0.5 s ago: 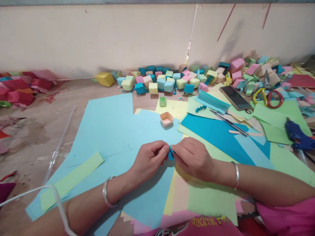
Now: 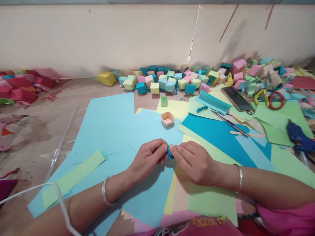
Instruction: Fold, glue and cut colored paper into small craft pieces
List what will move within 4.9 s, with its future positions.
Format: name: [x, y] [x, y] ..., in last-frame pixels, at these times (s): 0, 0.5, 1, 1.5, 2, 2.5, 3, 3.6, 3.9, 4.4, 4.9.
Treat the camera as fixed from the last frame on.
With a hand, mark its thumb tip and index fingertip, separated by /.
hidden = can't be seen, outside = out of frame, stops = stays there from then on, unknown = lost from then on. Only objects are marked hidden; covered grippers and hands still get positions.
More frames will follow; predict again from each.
small teal paper strip: [169, 152] [170, 150] [172, 154] [167, 156] [173, 157] [177, 160] [176, 162] [172, 160] [173, 159] [175, 151] [173, 154]
left hand: [168, 145]/[167, 159] [169, 148]/[167, 155] [168, 151]/[171, 158] [163, 154]/[166, 158] [169, 157]/[169, 157] [171, 162]/[171, 161] [179, 154]/[172, 159] [177, 152]/[170, 158] [174, 151]/[169, 156] [179, 154]/[175, 156] [176, 159]/[169, 170]
right hand: [176, 158]/[168, 151] [176, 148]/[171, 146] [175, 150]/[174, 154] [173, 159]/[171, 157] [178, 157]/[176, 156] [181, 156]/[178, 154] [182, 156]/[176, 159] [176, 155]/[174, 152] [175, 153]/[177, 159] [180, 151]/[185, 157] [177, 153]/[179, 160]

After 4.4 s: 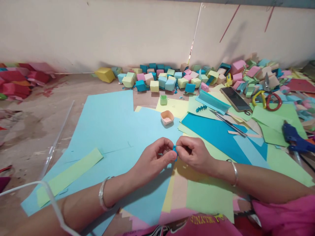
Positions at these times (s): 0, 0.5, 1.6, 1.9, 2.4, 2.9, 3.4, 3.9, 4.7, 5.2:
small teal paper strip: [175, 149] [172, 153] [169, 145] [171, 147] [170, 147] [169, 149] [170, 148] [170, 148] [171, 151] [171, 152]
left hand: [178, 153]/[174, 154] [175, 158]/[168, 169] [164, 145]/[167, 136] [168, 148]/[169, 143] [169, 149]/[167, 145] [171, 152]/[167, 143] [170, 148]/[171, 148] [171, 147]/[168, 147] [172, 150]/[169, 148] [173, 154]/[170, 151]
right hand: [179, 149]/[184, 156] [176, 151]/[178, 158] [175, 148]/[175, 147] [177, 149]/[173, 148] [173, 151]/[171, 150] [173, 149]/[173, 151] [172, 151]/[174, 153] [171, 151]/[173, 153] [171, 154]/[172, 154] [170, 155]/[173, 155]

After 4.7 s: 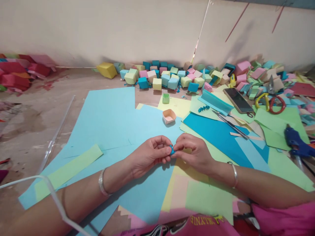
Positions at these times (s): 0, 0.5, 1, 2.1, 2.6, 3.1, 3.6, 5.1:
small teal paper strip: [172, 151] [173, 152] [173, 153] [168, 138] [171, 141] [172, 148] stops
left hand: [174, 149]/[171, 148] [175, 153]/[172, 150] [177, 152]/[170, 152] [172, 146]/[168, 140] [173, 146]/[172, 146] [173, 151]/[172, 150] [173, 145]/[168, 148] [170, 149]/[175, 144]
right hand: [172, 153]/[173, 154] [172, 154]/[174, 155] [177, 153]/[171, 155] [180, 145]/[174, 143] [176, 143]/[172, 142] [180, 148]/[168, 146] [174, 149]/[176, 151] [180, 141]/[181, 149]

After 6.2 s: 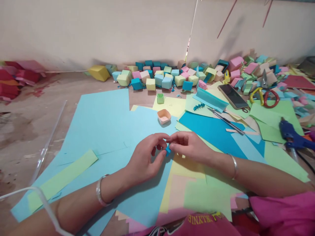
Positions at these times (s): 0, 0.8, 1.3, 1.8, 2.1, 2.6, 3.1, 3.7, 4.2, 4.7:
left hand: [164, 151]/[170, 139] [165, 151]/[168, 154] [173, 156]/[169, 153] [173, 155]/[169, 153] [172, 154]/[167, 152] [172, 152]/[165, 153] [171, 150]/[165, 151] [169, 150]/[169, 151] [169, 152]/[170, 155] [168, 151]/[167, 154]
right hand: [170, 146]/[168, 144] [173, 152]/[172, 152] [174, 156]/[173, 158] [173, 154]/[173, 157] [170, 152]/[171, 152] [167, 151]/[173, 148] [170, 146]/[174, 145] [173, 146]/[172, 146] [176, 149]/[175, 156] [175, 154]/[166, 152]

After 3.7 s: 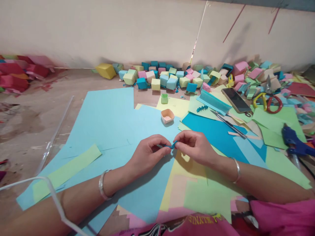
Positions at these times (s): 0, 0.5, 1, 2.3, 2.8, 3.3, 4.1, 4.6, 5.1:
small teal paper strip: [172, 146] [173, 149] [171, 148] [173, 155] [169, 144] [168, 145] [172, 148] [172, 151] [168, 151]
left hand: [171, 149]/[171, 150] [172, 151]/[172, 154] [170, 150]/[170, 153] [173, 156]/[171, 163] [170, 147]/[170, 148] [172, 149]/[170, 148] [171, 154]/[172, 155] [170, 154]/[172, 156] [167, 154]/[168, 156]
right hand: [176, 145]/[175, 145] [179, 148]/[177, 155] [178, 153]/[169, 150] [177, 156]/[178, 163] [175, 146]/[175, 148] [174, 153]/[180, 160] [177, 144]/[179, 149] [177, 156]/[170, 153] [174, 157]/[168, 155]

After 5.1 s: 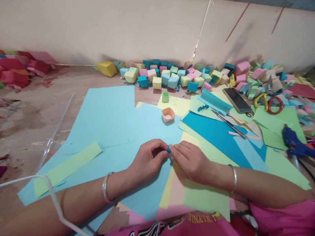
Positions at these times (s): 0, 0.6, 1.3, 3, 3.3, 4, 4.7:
small teal paper strip: [169, 149] [174, 152] [168, 138] hidden hidden [165, 136] [157, 132]
blue hot glue gun: [296, 143] [296, 143] [296, 143] [296, 143] [289, 138] hidden [196, 139]
left hand: [167, 152]/[168, 154] [172, 155]/[172, 155] [172, 146]/[167, 136] unknown
right hand: [174, 155]/[168, 154] [175, 149]/[175, 153] [171, 149]/[172, 149] outside outside/[314, 133] unknown

